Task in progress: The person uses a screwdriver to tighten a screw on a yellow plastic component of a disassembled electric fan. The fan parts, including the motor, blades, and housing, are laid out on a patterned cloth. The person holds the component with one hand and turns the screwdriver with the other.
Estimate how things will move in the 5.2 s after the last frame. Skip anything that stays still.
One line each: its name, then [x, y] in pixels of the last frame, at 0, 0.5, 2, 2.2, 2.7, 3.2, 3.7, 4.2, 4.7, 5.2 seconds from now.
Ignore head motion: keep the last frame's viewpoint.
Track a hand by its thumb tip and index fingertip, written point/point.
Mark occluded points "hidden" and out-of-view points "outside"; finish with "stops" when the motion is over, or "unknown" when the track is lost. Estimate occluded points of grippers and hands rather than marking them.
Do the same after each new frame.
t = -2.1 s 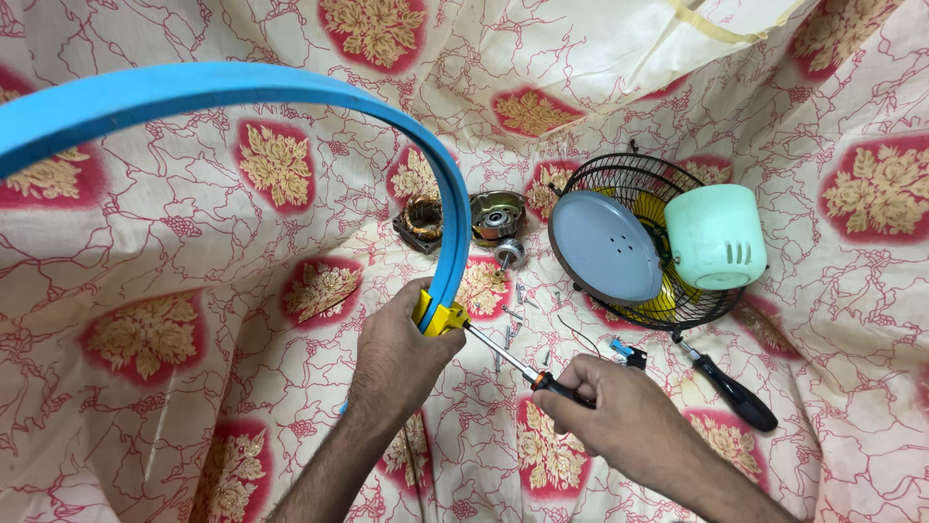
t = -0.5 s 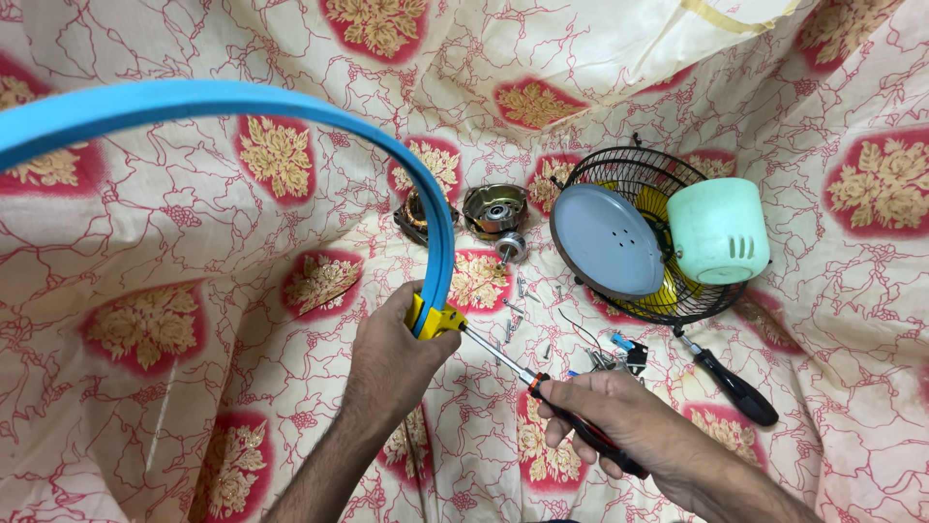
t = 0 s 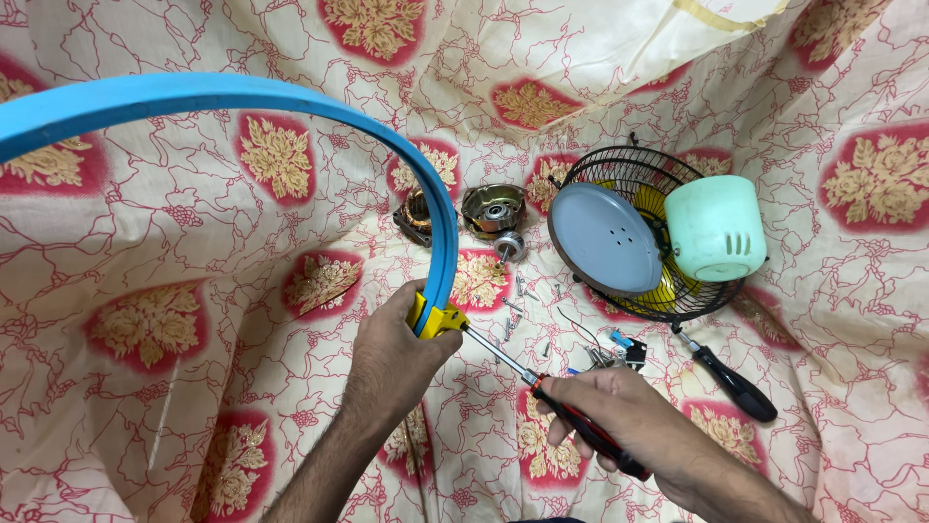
blue curved plastic rim with yellow bracket: [401, 145] [409, 141] [402, 152] [391, 157] [401, 152] [394, 165] [402, 159] [399, 153] [404, 146] [424, 128]
right hand: [547, 381]/[552, 433] [541, 406]/[557, 418] [539, 401]/[554, 408] [544, 381]/[548, 406] [540, 388]/[554, 431] [544, 368]/[548, 413] [534, 399]/[547, 406] [542, 389]/[545, 430] [564, 370]/[551, 397] [532, 408]/[553, 404]

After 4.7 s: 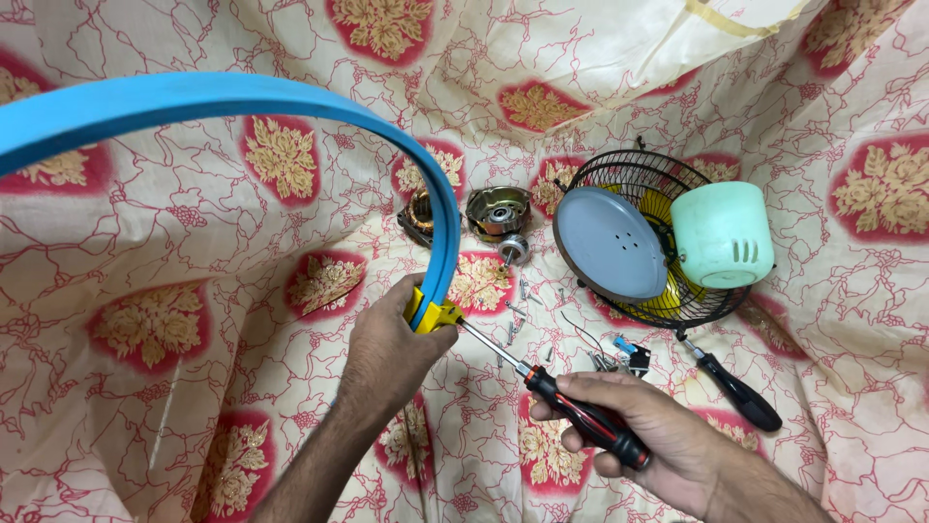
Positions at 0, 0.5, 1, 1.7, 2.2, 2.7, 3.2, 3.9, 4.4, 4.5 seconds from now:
blue curved plastic rim with yellow bracket: [409, 145] [429, 126] [448, 132] [430, 140] [449, 118] [426, 133] [422, 144] [407, 145] [424, 137] [417, 147]
red and black handled screwdriver: [549, 389] [550, 393] [546, 398] [549, 412] [552, 393] [546, 390] [551, 407] [550, 402] [541, 403] [541, 410]
left hand: [455, 333]/[427, 284] [461, 341]/[437, 296] [460, 344]/[438, 294] [461, 346]/[438, 301] [467, 343]/[439, 294] [462, 345]/[438, 298] [461, 348]/[439, 301] [451, 349]/[429, 303] stops
right hand: [569, 372]/[555, 400] [535, 411]/[557, 406] [539, 396]/[553, 433] [556, 393]/[542, 431] [546, 411]/[568, 418] [534, 404]/[560, 436] [551, 383]/[540, 422] [562, 381]/[542, 424] [523, 417]/[546, 419] [536, 391]/[542, 430]

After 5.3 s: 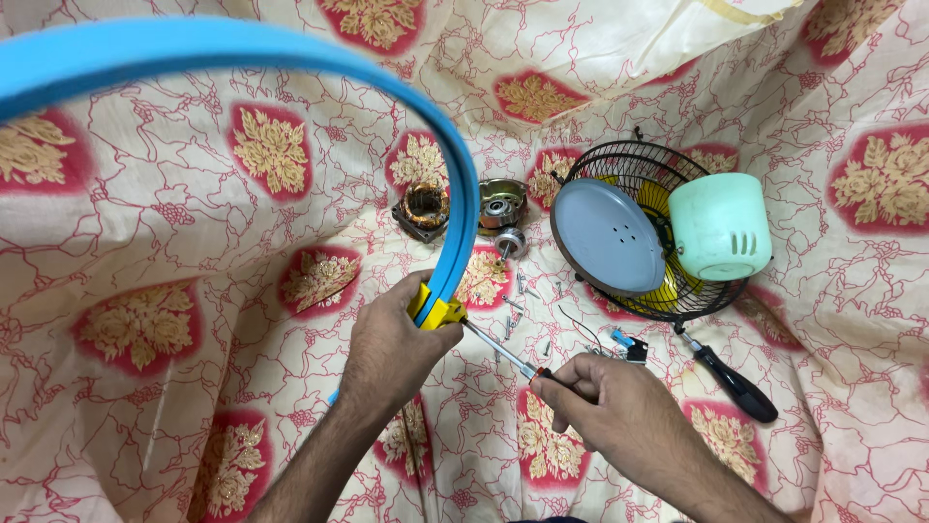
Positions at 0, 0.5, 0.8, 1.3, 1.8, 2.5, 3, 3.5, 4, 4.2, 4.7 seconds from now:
blue curved plastic rim with yellow bracket: [434, 113] [423, 125] [413, 122] [420, 104] [432, 137] [440, 146] [446, 142] [453, 139] [442, 139] [452, 143] [440, 131]
red and black handled screwdriver: [544, 378] [539, 387] [542, 388] [543, 386] [544, 410] [562, 437] [556, 422] [557, 436] [560, 438] [557, 412] [555, 417]
left hand: [459, 330]/[438, 277] [452, 339]/[427, 286] [445, 332]/[419, 282] [451, 338]/[418, 286] [461, 358]/[434, 302] [464, 370]/[441, 313] [468, 366]/[440, 305] [465, 365]/[445, 304] [466, 366]/[442, 308] [465, 366]/[443, 306] [464, 354]/[438, 299]
right hand: [542, 388]/[554, 408] [528, 402]/[556, 410] [552, 364]/[545, 397] [528, 404]/[552, 400] [545, 418]/[543, 453] [576, 414]/[550, 453] [543, 435]/[566, 456] [557, 416]/[544, 453] [565, 415]/[546, 456] [552, 426]/[559, 438] [558, 408]/[558, 448]

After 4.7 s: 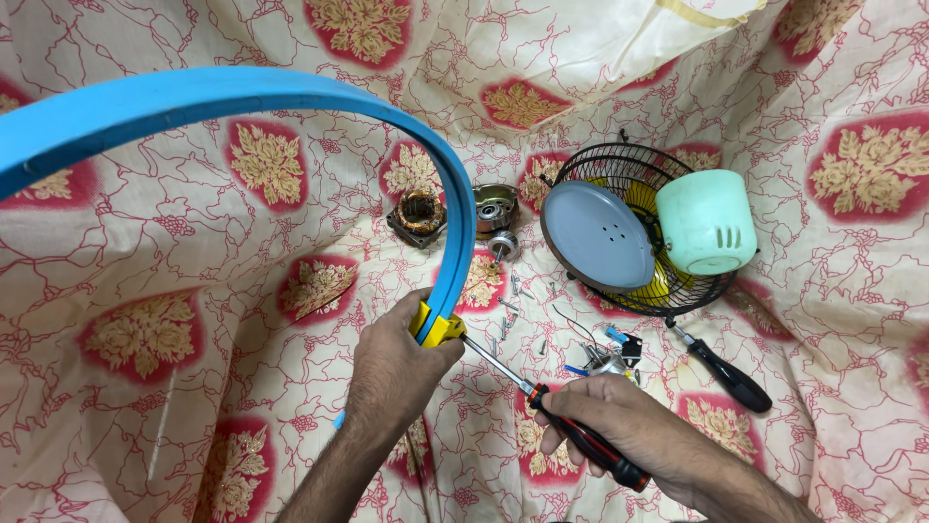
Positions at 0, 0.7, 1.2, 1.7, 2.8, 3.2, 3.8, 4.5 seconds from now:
blue curved plastic rim with yellow bracket: [428, 137] [412, 139] [427, 145] [439, 131] [480, 118] [460, 123] [442, 135] [440, 124]
red and black handled screwdriver: [547, 405] [550, 396] [543, 390] [555, 411] [558, 404] [558, 422] [557, 414] [543, 392]
left hand: [459, 349]/[432, 297] [454, 343]/[425, 292] [452, 347]/[428, 299] [459, 346]/[436, 292] [475, 346]/[453, 286] [468, 348]/[447, 293] [464, 347]/[438, 290] [452, 354]/[432, 302]
right hand: [550, 396]/[552, 435] [565, 379]/[560, 406] [537, 408]/[554, 424] [562, 382]/[548, 425] [544, 418]/[554, 427] [556, 395]/[553, 438] [573, 396]/[559, 422] [542, 404]/[552, 426]

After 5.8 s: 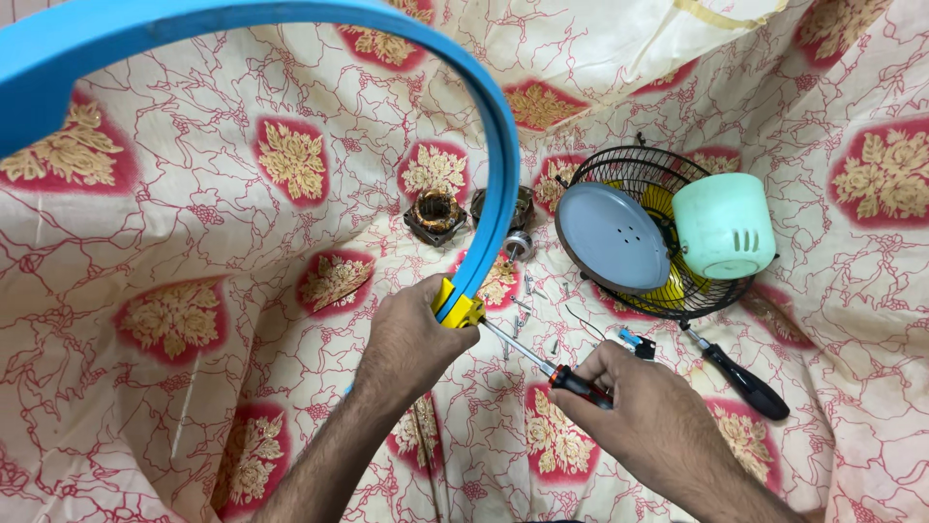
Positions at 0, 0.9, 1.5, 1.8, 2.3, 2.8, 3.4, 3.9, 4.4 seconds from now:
blue curved plastic rim with yellow bracket: [479, 78] [462, 75] [501, 73] [475, 82] [465, 76] [455, 80] [456, 86] [462, 91] [451, 93]
left hand: [472, 334]/[455, 311] [470, 310]/[456, 274] [463, 324]/[449, 305] [470, 318]/[452, 293] [476, 312]/[451, 292] [475, 316]/[457, 296] [479, 325]/[460, 303] [475, 333]/[454, 317] [477, 329]/[457, 310]
right hand: [552, 399]/[591, 392] [580, 356]/[548, 385] [549, 385]/[571, 388] [570, 354]/[552, 398] [552, 385]/[583, 378] [579, 362]/[539, 396] [549, 389]/[567, 403] [551, 392]/[574, 417] [586, 381]/[551, 401]

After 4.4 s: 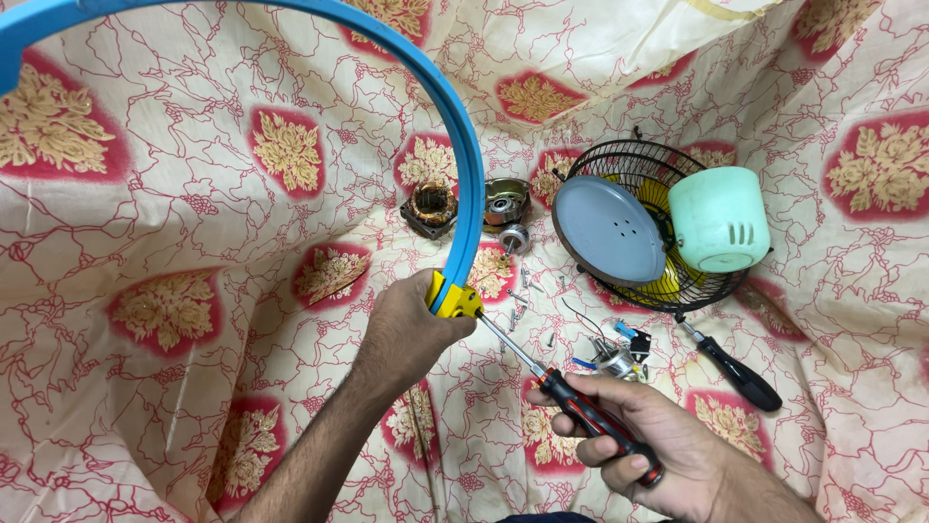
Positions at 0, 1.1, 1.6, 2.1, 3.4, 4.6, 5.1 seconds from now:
blue curved plastic rim with yellow bracket: [443, 92] [467, 105] [473, 101] [461, 109] [454, 128] [428, 130] [446, 123]
red and black handled screwdriver: [560, 391] [574, 397] [562, 392] [563, 415] [573, 449] [566, 419] [568, 412]
left hand: [472, 326]/[452, 308] [480, 326]/[458, 303] [475, 335]/[452, 313] [470, 346]/[448, 319] [473, 371]/[452, 344] [467, 361]/[444, 332] [471, 351]/[449, 326]
right hand: [581, 376]/[547, 397] [583, 367]/[550, 413] [549, 399]/[564, 416] [568, 390]/[550, 433] [587, 424]/[548, 463] [573, 413]/[565, 434] [578, 402]/[570, 437]

